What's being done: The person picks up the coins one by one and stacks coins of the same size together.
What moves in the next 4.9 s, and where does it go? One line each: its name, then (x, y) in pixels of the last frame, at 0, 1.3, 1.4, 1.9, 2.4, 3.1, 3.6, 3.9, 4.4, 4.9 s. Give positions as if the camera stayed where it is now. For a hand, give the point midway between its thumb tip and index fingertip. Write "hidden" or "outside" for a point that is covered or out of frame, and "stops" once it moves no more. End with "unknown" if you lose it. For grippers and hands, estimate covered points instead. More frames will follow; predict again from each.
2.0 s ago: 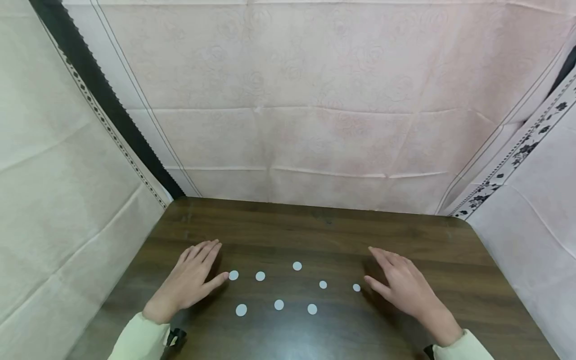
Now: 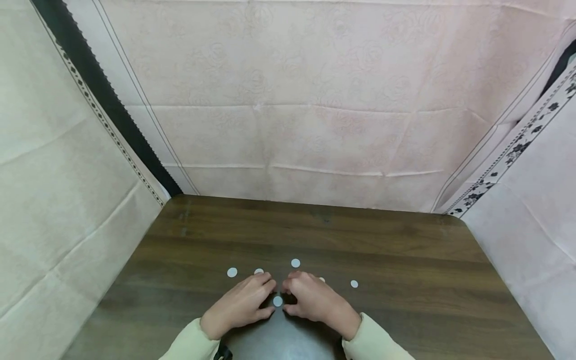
silver coin: (278, 301) (278, 306) (278, 307) (277, 313) (279, 322) stops
left hand: (271, 302) (276, 308) (275, 309) (275, 316) (277, 325) stops
right hand: (282, 303) (282, 310) (283, 311) (284, 317) (287, 327) (292, 317) (304, 309) stops

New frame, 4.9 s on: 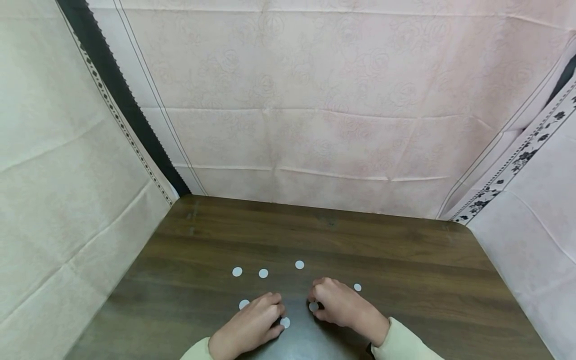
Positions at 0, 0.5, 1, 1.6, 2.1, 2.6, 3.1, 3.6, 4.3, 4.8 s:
silver coin: (313, 307) (313, 305) (312, 306) (307, 309) (299, 317) (293, 322) (290, 322) (288, 322) stops
right hand: (311, 310) (314, 309) (316, 307) (306, 311) (298, 319) (292, 325) (290, 326) (290, 327) (293, 327) (295, 327)

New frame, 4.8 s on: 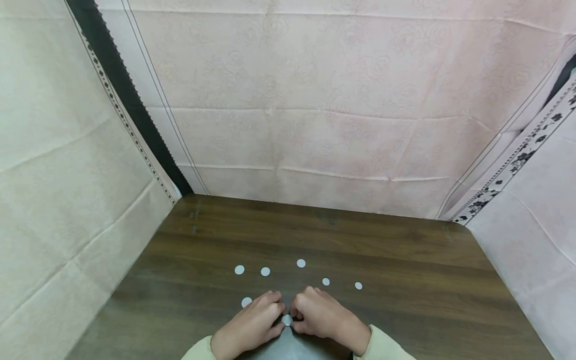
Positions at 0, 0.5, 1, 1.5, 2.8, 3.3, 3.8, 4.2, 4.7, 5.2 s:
right hand: (297, 323) (296, 324) (296, 324) (295, 324) (295, 322) (294, 323) (298, 307) (302, 285) (300, 267) (300, 265)

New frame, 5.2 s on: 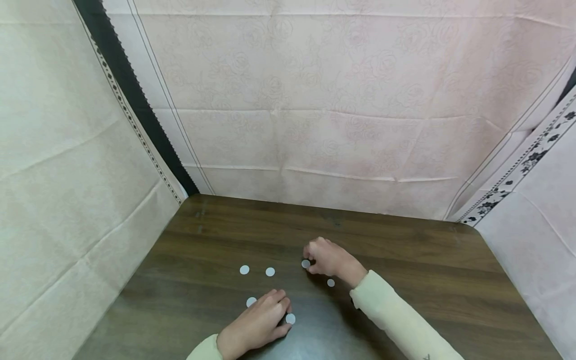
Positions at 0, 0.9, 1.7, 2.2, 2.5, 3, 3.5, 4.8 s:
silver coin: (306, 264) (305, 264) (306, 266) (313, 271) (317, 279) (318, 299) (318, 316) (318, 321)
right hand: (304, 265) (308, 264) (308, 270) (314, 275) (319, 283) (322, 301) (322, 318) (320, 325)

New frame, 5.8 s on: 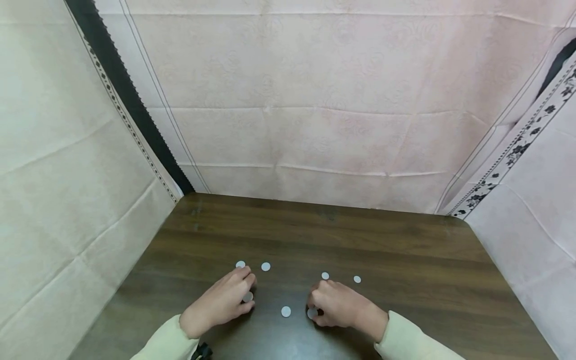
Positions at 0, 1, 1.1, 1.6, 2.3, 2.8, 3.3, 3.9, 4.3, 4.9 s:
silver coin: (248, 297) (248, 297) (249, 296) (250, 295) (255, 293) (261, 293) (271, 295) (288, 300) (298, 307) (306, 311)
left hand: (251, 295) (246, 298) (246, 297) (246, 296) (250, 292) (255, 291) (264, 295) (281, 301) (291, 307) (299, 312)

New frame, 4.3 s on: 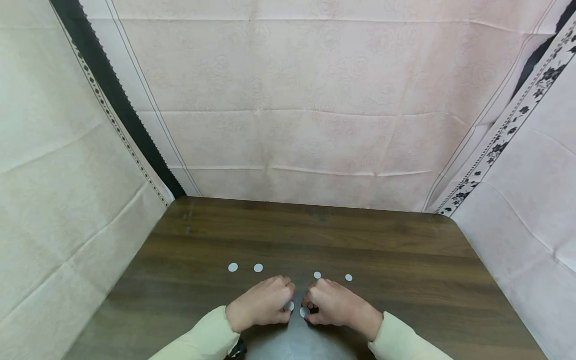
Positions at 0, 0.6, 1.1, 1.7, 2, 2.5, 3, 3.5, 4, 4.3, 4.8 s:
silver coin: (291, 306) (299, 310) (299, 311) (300, 312) (301, 312) stops
left hand: (284, 306) (292, 312) stops

